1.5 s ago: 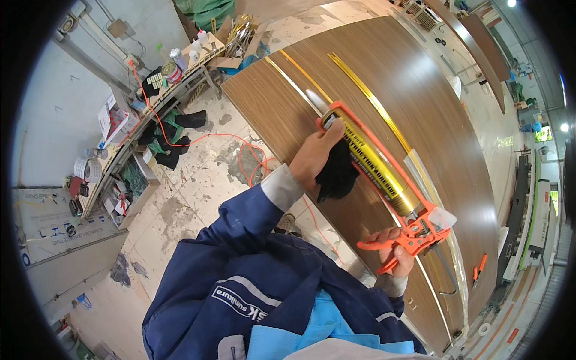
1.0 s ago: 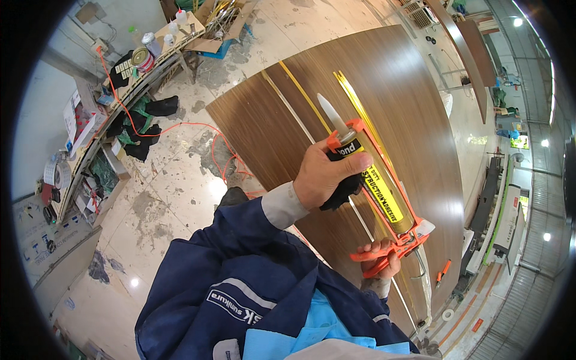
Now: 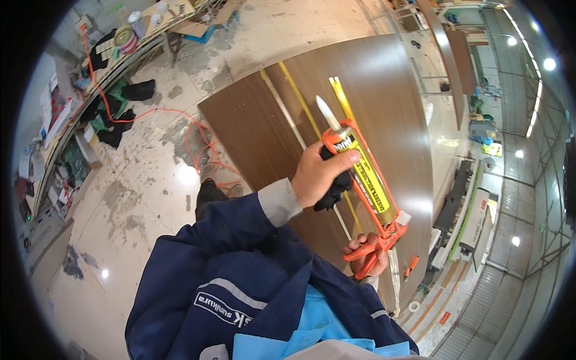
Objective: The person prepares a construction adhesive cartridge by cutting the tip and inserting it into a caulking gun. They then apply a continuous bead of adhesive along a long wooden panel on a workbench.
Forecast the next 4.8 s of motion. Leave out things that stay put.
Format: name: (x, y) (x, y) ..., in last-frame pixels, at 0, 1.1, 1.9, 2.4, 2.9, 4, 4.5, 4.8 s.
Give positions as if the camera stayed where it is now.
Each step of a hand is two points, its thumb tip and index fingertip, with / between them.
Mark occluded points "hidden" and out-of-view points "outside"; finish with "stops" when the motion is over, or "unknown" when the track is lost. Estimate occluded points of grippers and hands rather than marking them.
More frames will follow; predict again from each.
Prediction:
orange caulking gun with adhesive cartridge: (373, 193) (355, 202) (352, 191) (353, 189) stops
black cloth rag: (334, 190) (317, 185) (311, 173) stops
left hand: (355, 157)/(356, 152) (322, 147)/(327, 152) (309, 135)/(321, 137) (308, 134)/(321, 137) (307, 133)/(320, 137) stops
right hand: (384, 250)/(371, 243) (362, 254)/(354, 248) (358, 244)/(350, 237) (361, 243)/(352, 236) (365, 241)/(354, 235) (368, 248)/(358, 241) (366, 250)/(358, 245) (366, 250)/(359, 246)

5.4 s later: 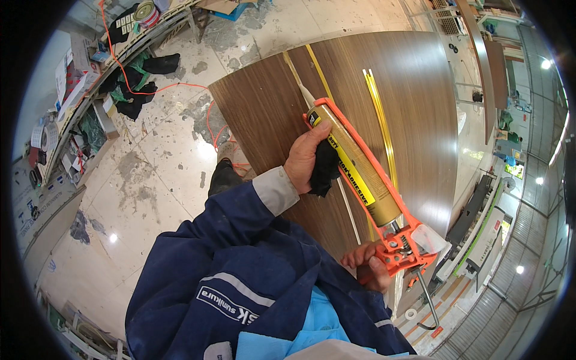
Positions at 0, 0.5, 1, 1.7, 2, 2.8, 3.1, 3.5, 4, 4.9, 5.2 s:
orange caulking gun with adhesive cartridge: (375, 196) (378, 196) (380, 196) (380, 201) (381, 202) (386, 214) (386, 213) (384, 217) (386, 217) (391, 239) (397, 238)
black cloth rag: (325, 168) (326, 169) (326, 169) (329, 174) (331, 174) (335, 189) (333, 189) (336, 196) (337, 201) (350, 221) (356, 219)
left hand: (323, 123)/(343, 127) (324, 121)/(344, 127) (325, 124)/(348, 131) (325, 127)/(348, 134) (327, 126)/(349, 136) (332, 145)/(351, 155) (329, 148)/(349, 155) (336, 155)/(355, 162) (341, 160)/(360, 174) (356, 187)/(368, 202) (359, 192)/(370, 202)
right hand: (376, 262)/(368, 257) (382, 263)/(372, 263) (386, 263)/(377, 264) (383, 273)/(377, 262) (386, 268)/(379, 269) (389, 271)/(379, 275) (387, 268)/(380, 269) (388, 268)/(386, 261) (388, 266)/(386, 268) (397, 279)/(389, 283) (401, 273)/(396, 275)

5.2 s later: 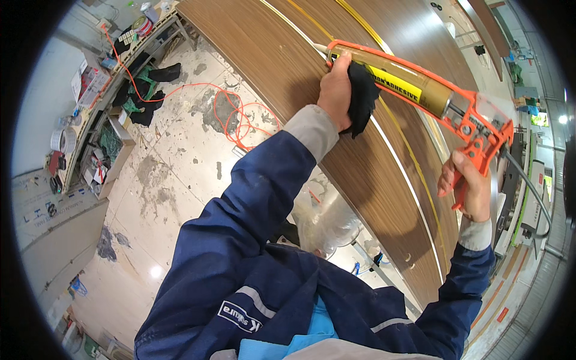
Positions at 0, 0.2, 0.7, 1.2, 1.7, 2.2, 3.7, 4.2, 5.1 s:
orange caulking gun with adhesive cartridge: (423, 92) (428, 96) (433, 99) (440, 108) (445, 118) (447, 121) (464, 154) (468, 161) (483, 200)
black cloth rag: (362, 97) (366, 100) (373, 99) (378, 108) (387, 118) (389, 124) (412, 156) (420, 163) (441, 195)
left hand: (345, 54)/(368, 67) (348, 55)/(370, 69) (352, 60)/(373, 71) (360, 69)/(382, 80) (369, 80)/(394, 91) (372, 86)/(395, 93) (399, 121)/(416, 132) (409, 129)/(424, 140) (439, 169)/(449, 172)
right hand: (459, 151)/(455, 165) (459, 153)/(454, 161) (476, 172)/(459, 160) (471, 171)/(464, 164) (474, 181)/(469, 170) (476, 180)/(472, 171) (482, 200)/(481, 193) (486, 204)/(483, 206) (493, 236)/(489, 236)

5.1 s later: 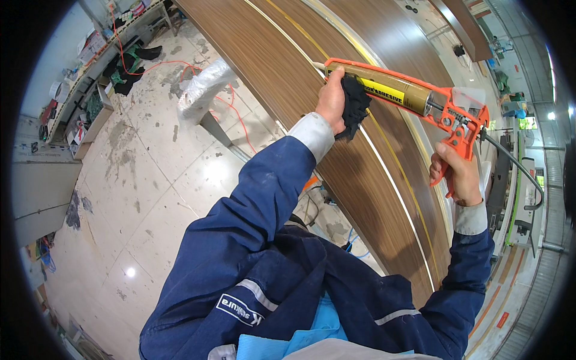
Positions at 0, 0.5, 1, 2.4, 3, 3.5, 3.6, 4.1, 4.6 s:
orange caulking gun with adhesive cartridge: (409, 95) (422, 118) (433, 143) (452, 194) (456, 215) (459, 227) (458, 226) (460, 232) (460, 241)
black cloth rag: (355, 105) (368, 125) (380, 146) (406, 194) (414, 214) (418, 223) (419, 223) (422, 230) (424, 238)
left hand: (339, 68)/(359, 77) (355, 87)/(374, 97) (369, 107)/(386, 119) (401, 160)/(412, 172) (413, 185)/(424, 189) (418, 196)/(425, 206) (418, 196)/(426, 206) (423, 204)/(431, 210) (425, 216)/(433, 221)
right hand: (441, 143)/(438, 151) (450, 168)/(447, 171) (458, 192)/(455, 196) (464, 231)/(462, 235) (465, 249)/(464, 253) (467, 262)/(463, 257) (467, 260)/(463, 256) (468, 263)/(464, 260) (467, 270)/(464, 266)

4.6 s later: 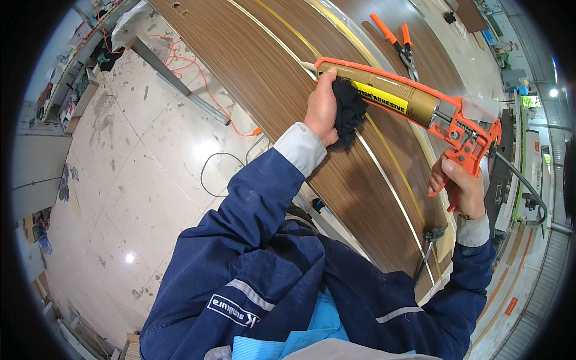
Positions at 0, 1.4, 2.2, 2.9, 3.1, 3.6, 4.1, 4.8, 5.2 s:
orange caulking gun with adhesive cartridge: (413, 103) (444, 178) (454, 209) (460, 222) (457, 218) (460, 217) (460, 228) (459, 247) (461, 250)
black cloth rag: (348, 111) (382, 173) (402, 205) (409, 244) (426, 251) (424, 221) (428, 233) (431, 241) (433, 246)
black rubber mallet: (428, 249) (428, 249) (428, 249) (430, 234) (435, 229) stops
left hand: (332, 70)/(352, 80) (376, 137)/(396, 144) (398, 174)/(411, 183) (423, 261)/(429, 250) (432, 251)/(433, 242) (426, 197)/(436, 193) (435, 212)/(443, 202) (436, 222)/(442, 217) (436, 228)/(444, 224)
right hand: (449, 161)/(445, 163) (461, 228)/(457, 229) (465, 248)/(462, 248) (465, 253)/(464, 256) (463, 250)/(462, 251) (468, 246)/(467, 244) (470, 256)/(468, 257) (467, 278)/(461, 272) (468, 277)/(463, 276)

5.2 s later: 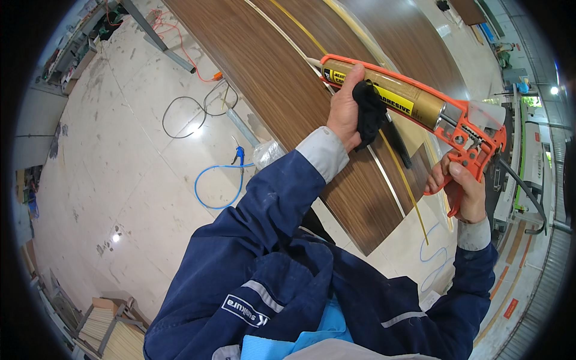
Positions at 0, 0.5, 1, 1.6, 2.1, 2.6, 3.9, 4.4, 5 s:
orange caulking gun with adhesive cartridge: (419, 105) (434, 139) (447, 178) (455, 220) (454, 237) (455, 246) (453, 252) (453, 253) (422, 276)
black cloth rag: (370, 113) (386, 147) (402, 181) (418, 221) (422, 237) (424, 246) (387, 221) (394, 229) (370, 221)
left hand: (353, 65)/(377, 74) (380, 97)/(397, 105) (400, 135)/(415, 141) (421, 185)/(434, 192) (427, 207)/(436, 210) (431, 220)/(437, 221) (382, 211)/(392, 209) (394, 221)/(404, 217) (364, 228)/(366, 225)
right hand: (455, 163)/(447, 172) (464, 197)/(456, 200) (469, 229)/(461, 229) (469, 261)/(463, 260) (465, 272)/(459, 273) (465, 277)/(459, 280) (461, 287)/(454, 288) (461, 288)/(454, 289) (428, 304)/(427, 301)

